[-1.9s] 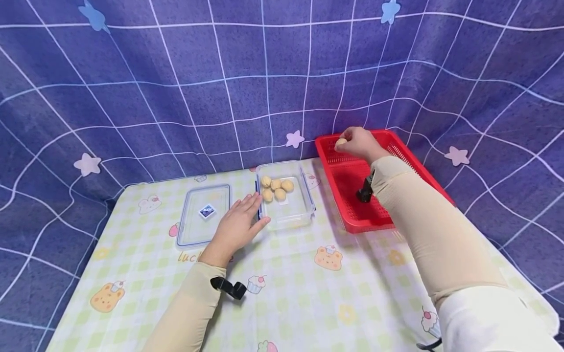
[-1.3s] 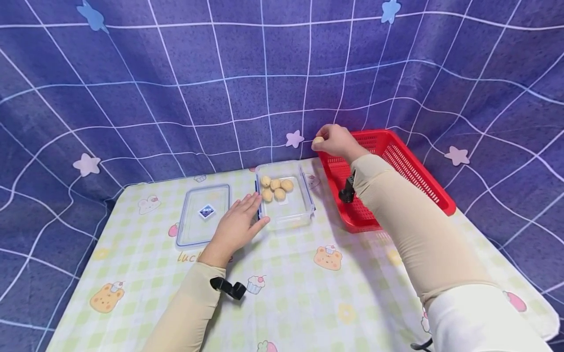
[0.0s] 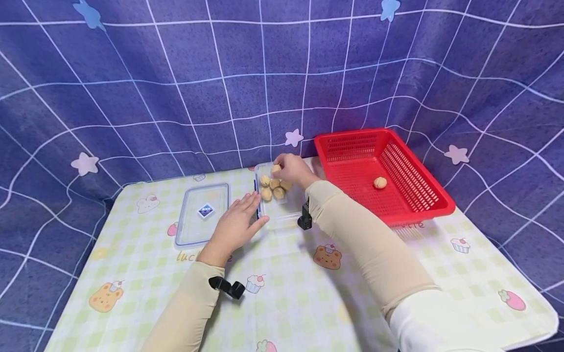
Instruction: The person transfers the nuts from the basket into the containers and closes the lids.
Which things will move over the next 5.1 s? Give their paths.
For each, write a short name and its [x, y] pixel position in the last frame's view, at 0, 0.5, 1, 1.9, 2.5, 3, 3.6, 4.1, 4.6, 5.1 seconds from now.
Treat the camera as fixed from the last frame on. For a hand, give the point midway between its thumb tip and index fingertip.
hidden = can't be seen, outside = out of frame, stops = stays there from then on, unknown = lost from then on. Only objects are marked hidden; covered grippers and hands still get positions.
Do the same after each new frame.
round tan nut: [277, 169] [271, 175] [266, 179] stops
right hand: [269, 170] [264, 177] [260, 181] [262, 167] [304, 142] [343, 145] [366, 161] [368, 170] [373, 182] [369, 175]

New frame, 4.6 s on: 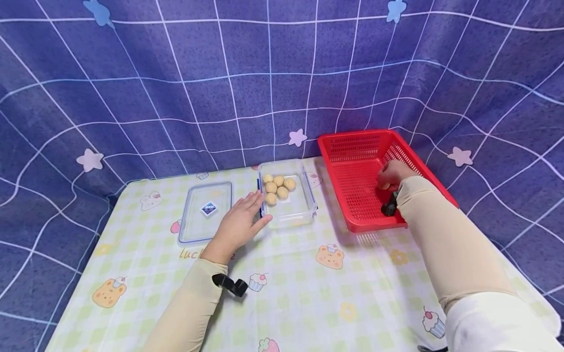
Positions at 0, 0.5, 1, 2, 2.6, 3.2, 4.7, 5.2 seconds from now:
round tan nut: [383, 184] [381, 179] [370, 159] [337, 145] [314, 147] [299, 153] hidden [293, 176]
left hand: [261, 206] [261, 206] [261, 206] [261, 206] [260, 207] [261, 206] [238, 190] [182, 180]
right hand: [377, 183] [372, 175] [362, 158] [331, 141] [308, 142] [293, 151] [262, 145] [234, 161]

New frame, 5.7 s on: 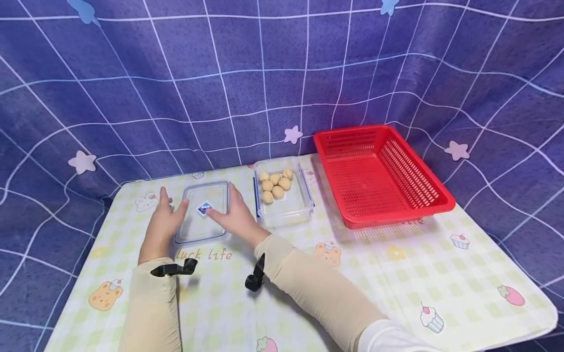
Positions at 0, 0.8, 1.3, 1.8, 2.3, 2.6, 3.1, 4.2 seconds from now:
clear plastic lid with blue rim: [203, 211] [204, 210] [204, 208] [208, 197] [211, 184] [222, 181] [245, 177] [280, 181]
left hand: [166, 193] [179, 209] [178, 206] [179, 196] [179, 185] [190, 182] [215, 177] [251, 178]
right hand: [214, 194] [214, 215] [214, 210] [220, 198] [224, 184] [234, 180] [258, 176] [291, 181]

